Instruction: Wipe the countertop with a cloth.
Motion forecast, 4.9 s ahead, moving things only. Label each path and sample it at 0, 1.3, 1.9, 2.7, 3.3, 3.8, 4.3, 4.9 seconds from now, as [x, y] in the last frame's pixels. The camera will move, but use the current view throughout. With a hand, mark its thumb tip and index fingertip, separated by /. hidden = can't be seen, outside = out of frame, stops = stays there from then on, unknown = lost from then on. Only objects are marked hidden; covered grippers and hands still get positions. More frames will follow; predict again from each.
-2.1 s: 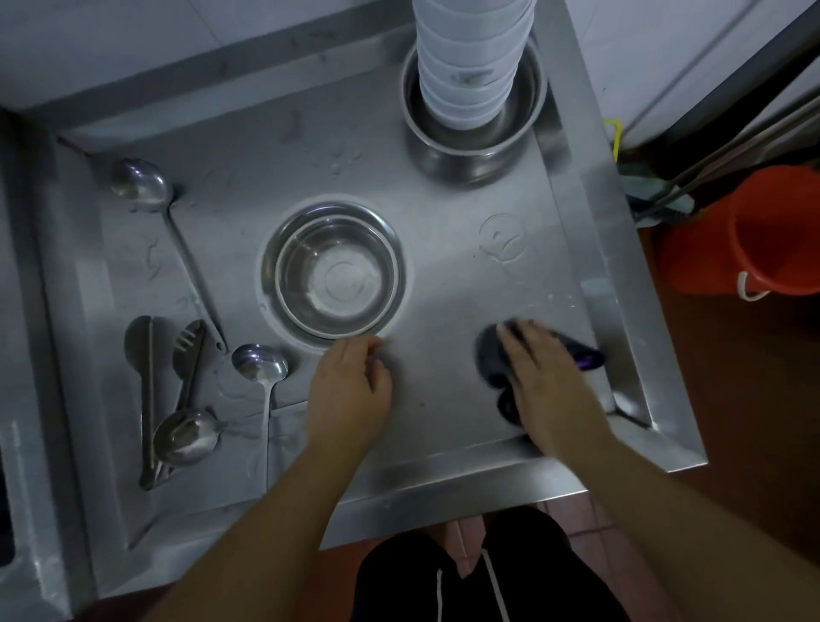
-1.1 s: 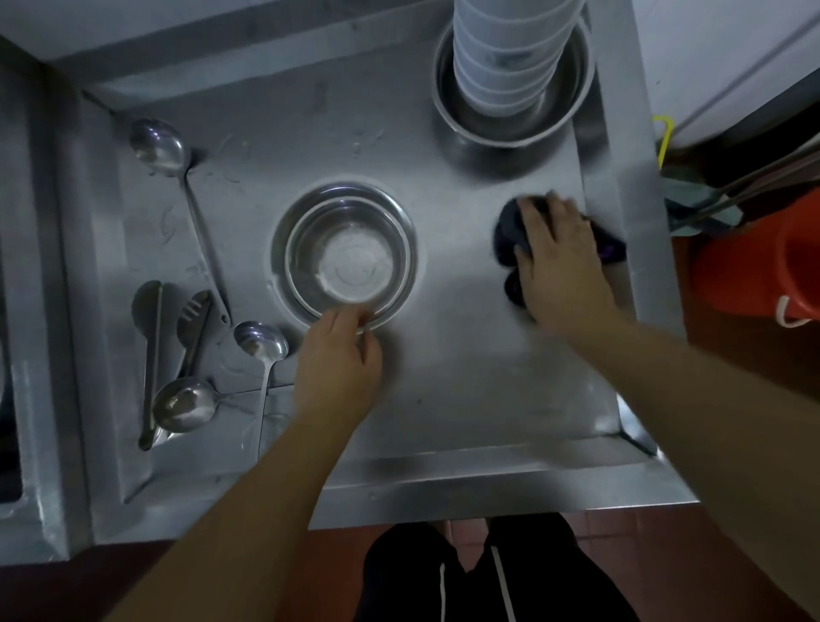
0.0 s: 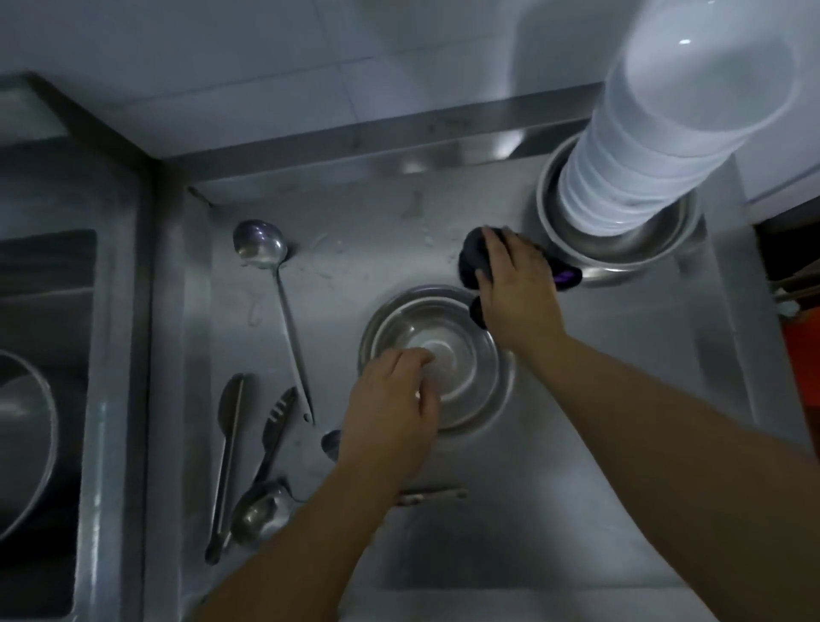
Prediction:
dark cloth: [502, 267] [507, 290] [529, 549] [662, 366] [660, 364] [623, 238] [586, 272] [591, 288]
steel pot with stacked white bowls: [618, 199] [618, 199] [618, 199] [617, 205] [513, 224] [478, 231] stops
left hand: [424, 383]/[426, 359] [359, 313]/[356, 289] [481, 313]/[476, 294] [561, 244]/[557, 250] [454, 255]/[449, 261] [424, 253]/[412, 262] [420, 253]/[410, 254] [426, 253]/[421, 233]
right hand: [485, 272]/[491, 233] [494, 298]/[504, 256] [522, 588]/[487, 534] [641, 368]/[662, 324] [641, 369]/[663, 326] [608, 243]/[615, 201] [567, 279]/[556, 242] [578, 297]/[571, 262]

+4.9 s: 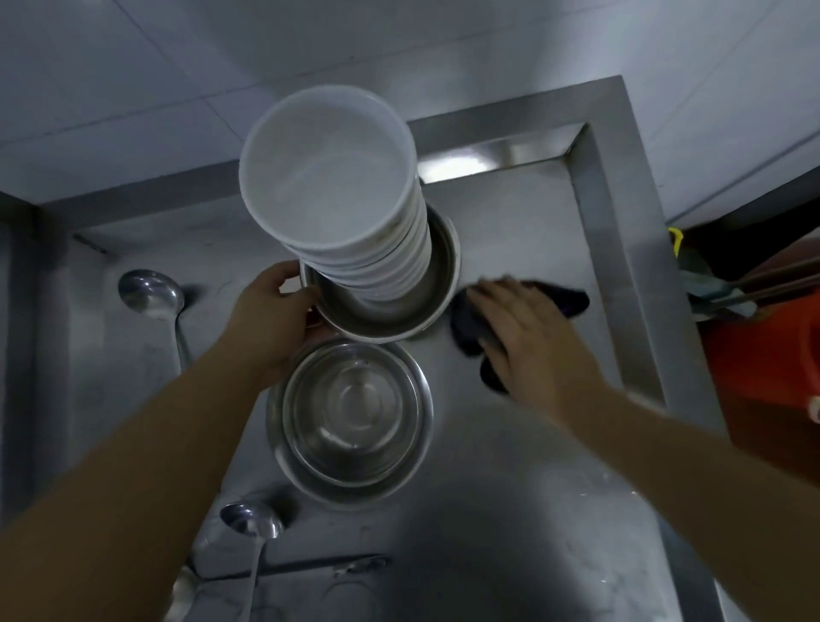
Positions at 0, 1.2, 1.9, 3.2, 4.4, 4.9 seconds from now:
dark cloth: [505, 323] [521, 425] [302, 292] outside outside outside
steel pot with stacked white bowls: [378, 267] [512, 208] stops
left hand: [326, 295]/[322, 272] [373, 320]/[372, 304] [221, 368]/[222, 343] [354, 467]/[340, 422] outside/[303, 579] outside/[172, 611]
right hand: [490, 334]/[484, 295] [498, 435]/[503, 381] [308, 303]/[285, 264] outside/[433, 600] outside/[547, 565] outside

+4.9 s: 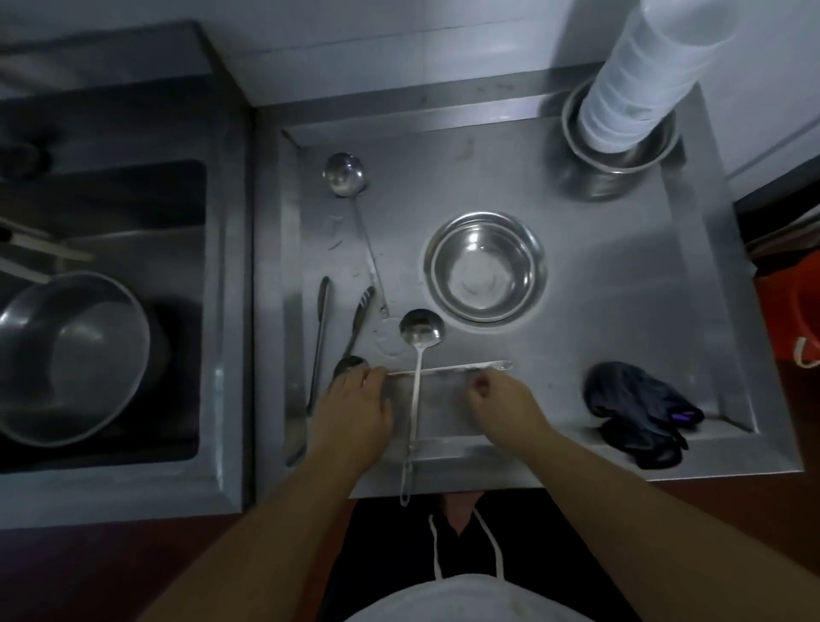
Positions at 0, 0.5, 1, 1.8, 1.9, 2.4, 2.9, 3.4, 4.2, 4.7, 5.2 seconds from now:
steel ladle: [418, 369] [419, 371] [528, 323] [621, 273] stops
steel ladle: [395, 373] [395, 373] [395, 373] [395, 373] [395, 373] [395, 373] [388, 375] [380, 374] [603, 278] [624, 281] [628, 274]
left hand: [385, 397]/[381, 370] [342, 406]/[345, 380] [434, 367]/[438, 340] [521, 354]/[519, 330] [520, 355]/[516, 332] [462, 368]/[463, 344] [324, 396]/[324, 374] [303, 411]/[303, 380] [434, 351]/[434, 324] [472, 352]/[471, 327] [465, 374]/[464, 347]
right hand: [473, 392]/[474, 396] [417, 406]/[411, 415] [515, 363]/[506, 363] [603, 303]/[599, 304] [608, 305]/[608, 308] [588, 297]/[588, 301] [413, 373]/[412, 363] [415, 383]/[412, 383] [583, 307]/[583, 306] [601, 298]/[608, 296] [612, 288]/[620, 290]

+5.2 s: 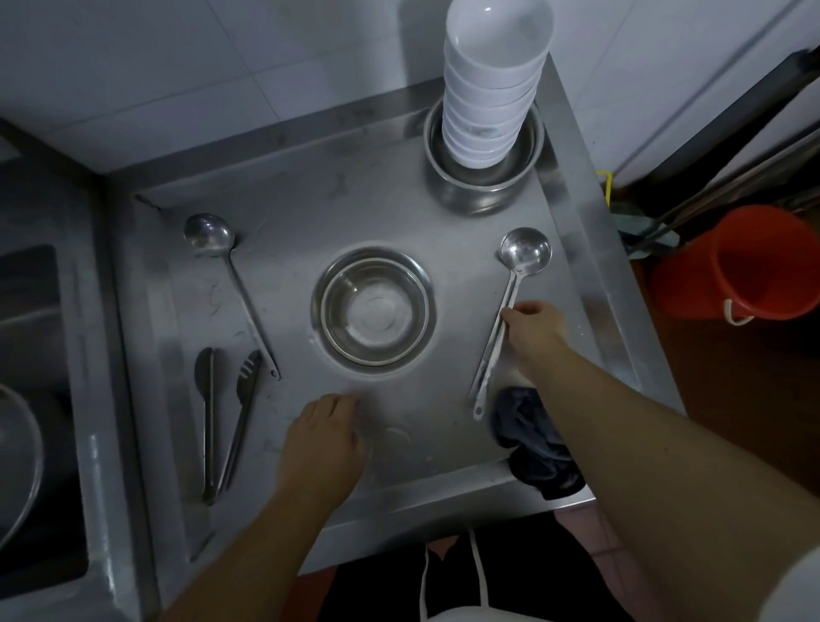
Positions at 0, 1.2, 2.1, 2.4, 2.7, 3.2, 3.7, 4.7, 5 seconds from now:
steel ladle: [232, 272] [232, 272] [293, 273] [442, 310] [512, 312] [515, 299] [510, 291] stops
metal tongs: [224, 417] [224, 417] [224, 417] [224, 417] [224, 417] [224, 417] [224, 417] [225, 407] [232, 402]
left hand: [353, 435]/[353, 404] [183, 444]/[182, 415] [217, 432]/[212, 394] [299, 415]/[298, 376] [350, 409]/[353, 370] [374, 416]/[373, 378] [335, 438]/[336, 401] [233, 445]/[202, 430] [240, 442]/[210, 432]
right hand: [503, 308]/[509, 310] [247, 301]/[261, 305] [308, 311]/[301, 307] [443, 352]/[438, 346] [506, 355]/[503, 348] [510, 336]/[508, 331] [502, 327]/[503, 328] [308, 426]/[319, 411] [342, 421]/[354, 416]

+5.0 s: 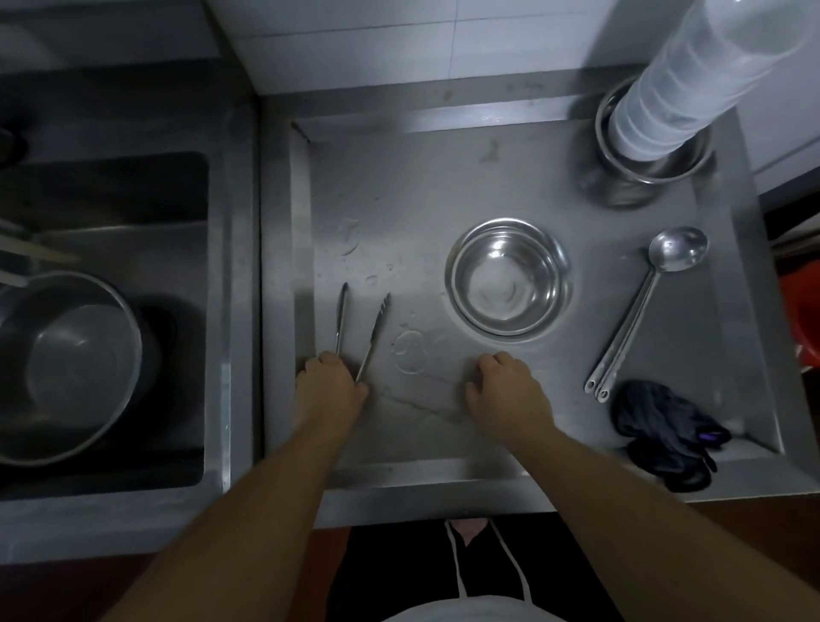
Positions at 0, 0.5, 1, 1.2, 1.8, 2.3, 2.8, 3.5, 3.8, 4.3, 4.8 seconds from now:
dark cloth: [666, 431] [666, 431] [666, 431] [666, 431] [674, 421] [535, 448] [516, 368] [445, 454] [382, 450] [387, 350] [339, 425]
metal tongs: [357, 344] [498, 299] [599, 281] [605, 274] stops
left hand: [361, 384]/[330, 370] [490, 342]/[462, 322] [609, 311]/[574, 297] [613, 306]/[582, 292] [561, 320]/[533, 303] [426, 378]/[411, 363] [378, 385]/[371, 376] [344, 364]/[336, 344] [314, 358]/[309, 343] [291, 349]/[285, 326] [260, 331]/[249, 308]
right hand: [474, 381]/[481, 378] [595, 367]/[591, 369] [692, 370]/[684, 363] [695, 366]/[685, 357] [649, 435]/[647, 391] [513, 478]/[514, 434] [496, 370]/[519, 343] [428, 475]/[441, 446] [381, 482]/[381, 445] [393, 378]/[387, 346] [347, 466]/[336, 427]

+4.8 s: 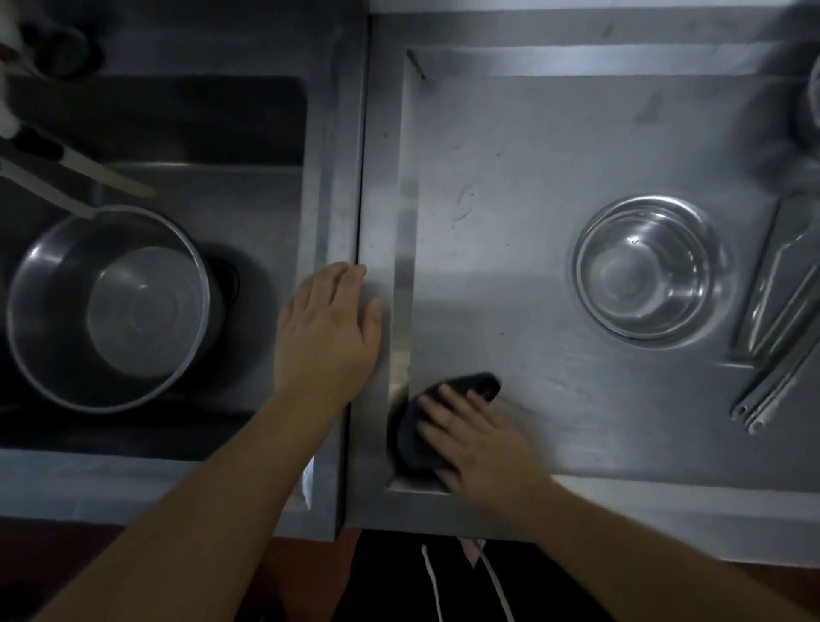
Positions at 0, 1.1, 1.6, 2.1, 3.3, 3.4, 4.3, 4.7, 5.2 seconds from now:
dark cloth: [436, 421] [570, 174] [475, 210] [584, 87] [438, 122] [440, 186] [401, 313] [576, 455] [583, 461]
left hand: [369, 303]/[354, 273] [471, 227]/[452, 199] [456, 201]/[431, 181] [435, 225]/[414, 208] [377, 232]/[356, 204] [377, 236]/[357, 208] [326, 330]/[306, 296] [425, 333]/[411, 293] [516, 349]/[500, 309]
right hand: [438, 466]/[426, 420] [556, 201]/[564, 169] [464, 255]/[452, 217] [555, 96]/[590, 70] [417, 134]/[434, 107] [419, 208]/[431, 175] [379, 336]/[388, 297] [568, 486]/[573, 451] [559, 490]/[563, 448]

